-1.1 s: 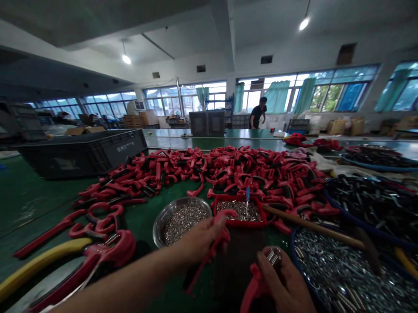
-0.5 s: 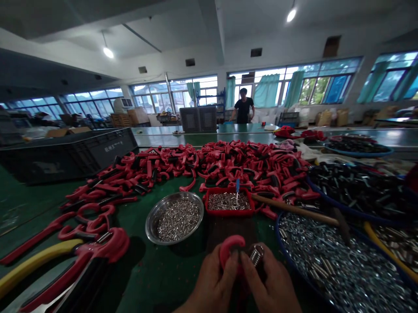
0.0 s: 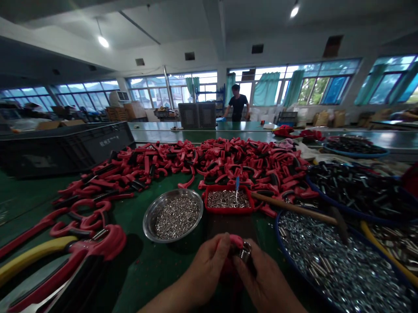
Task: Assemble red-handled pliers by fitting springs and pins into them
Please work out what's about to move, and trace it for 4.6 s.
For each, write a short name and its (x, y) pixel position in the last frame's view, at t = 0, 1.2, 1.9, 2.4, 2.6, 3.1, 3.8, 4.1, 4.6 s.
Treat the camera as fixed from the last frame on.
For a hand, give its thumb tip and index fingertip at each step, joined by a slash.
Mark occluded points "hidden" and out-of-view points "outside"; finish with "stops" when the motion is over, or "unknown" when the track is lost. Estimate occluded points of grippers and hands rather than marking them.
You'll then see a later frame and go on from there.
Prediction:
red and black plier half: (229, 252) (233, 243) (236, 236) (231, 233) stops
red plier half with spring: (238, 263) (238, 258) (235, 254) stops
left hand: (229, 237)/(242, 250) (252, 269)/(233, 226) (240, 286)/(239, 224) (222, 200)/(220, 197) (221, 199)/(218, 195) (224, 202)/(222, 200) (236, 231)/(231, 231) (234, 229)/(230, 230) (239, 284)/(234, 237)
right hand: (237, 258)/(232, 250) (236, 240)/(230, 233) (228, 199)/(229, 196) (230, 196)/(231, 195) (232, 194)/(234, 195) (250, 229)/(248, 233) (258, 239)/(249, 240) (268, 251)/(248, 234) (272, 260)/(248, 236)

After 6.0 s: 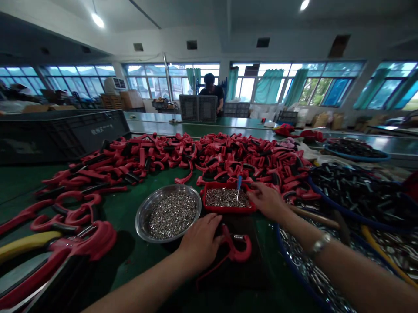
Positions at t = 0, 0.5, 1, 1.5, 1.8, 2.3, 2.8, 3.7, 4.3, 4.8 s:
blue-handled pin tool: (239, 185) (237, 180) (259, 201) (259, 228) (257, 232) (257, 227) (249, 186) (241, 186) stops
left hand: (222, 236)/(222, 217) (221, 238)/(221, 217) (222, 235)/(221, 217) (221, 235)/(221, 217) (217, 234)/(221, 217) (215, 232)/(220, 217) (192, 218)/(195, 209) (176, 207)/(177, 208) (207, 220)/(207, 224) (224, 241)/(224, 242)
right hand: (248, 195)/(248, 188) (232, 183)/(234, 181) (245, 207)/(250, 202) (247, 228)/(252, 225) (243, 234)/(247, 229) (244, 228)/(251, 224) (245, 190)/(248, 188) (187, 208)/(186, 209) (234, 218)/(232, 221) (248, 228)/(243, 231)

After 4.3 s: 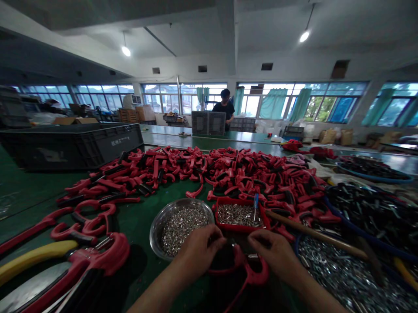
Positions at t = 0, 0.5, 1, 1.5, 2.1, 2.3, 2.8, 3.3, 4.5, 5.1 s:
left hand: (222, 238)/(222, 242) (240, 263)/(239, 265) (240, 266)/(240, 264) (248, 246)/(244, 262) (247, 247)/(243, 255) (245, 246)/(241, 252) (239, 249)/(237, 252) (234, 247)/(239, 248) (256, 280)/(250, 284) (237, 251)/(239, 250)
right hand: (250, 237)/(247, 241) (265, 250)/(259, 253) (269, 258)/(259, 258) (260, 255)/(253, 250) (253, 260)/(249, 257) (258, 255)/(257, 254) (258, 266)/(263, 264) (260, 261)/(260, 259) (257, 286)/(251, 283) (256, 266)/(252, 265)

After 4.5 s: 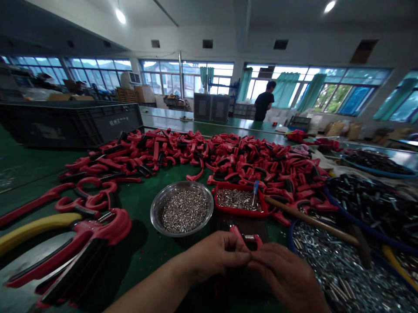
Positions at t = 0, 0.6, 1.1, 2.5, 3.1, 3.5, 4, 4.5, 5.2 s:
red and black plier half: (251, 251) (245, 256) (244, 256) (249, 259) (251, 259) (258, 260) (260, 260) (260, 258) (267, 256)
red plier half with spring: (238, 239) (236, 239) (235, 238) (246, 240) (245, 240) (254, 243) (257, 244) (252, 239) (251, 238)
left hand: (253, 258)/(247, 261) (236, 232)/(238, 231) (213, 217)/(217, 214) (214, 211)/(216, 215) (217, 215)/(218, 215) (254, 242)/(253, 246) (260, 244)/(257, 253) (263, 247)/(260, 251) (257, 258)/(259, 257)
right hand: (254, 263)/(248, 260) (254, 246)/(249, 245) (254, 248)/(243, 242) (264, 275)/(247, 246) (267, 271)/(249, 245) (265, 260)/(256, 244) (270, 255)/(263, 256) (267, 250)/(261, 253) (262, 253)/(255, 262)

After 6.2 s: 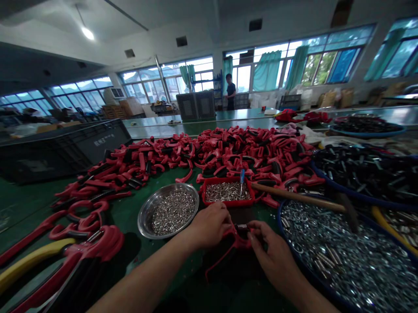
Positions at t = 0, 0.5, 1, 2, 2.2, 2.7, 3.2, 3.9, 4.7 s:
left hand: (231, 227)/(230, 225) (232, 228)/(232, 227) (232, 226)/(232, 224) (233, 228)/(231, 228) (231, 228)/(231, 228) (235, 228)/(235, 226) (232, 225)/(232, 223) (232, 226)/(233, 225) (227, 233)/(236, 231)

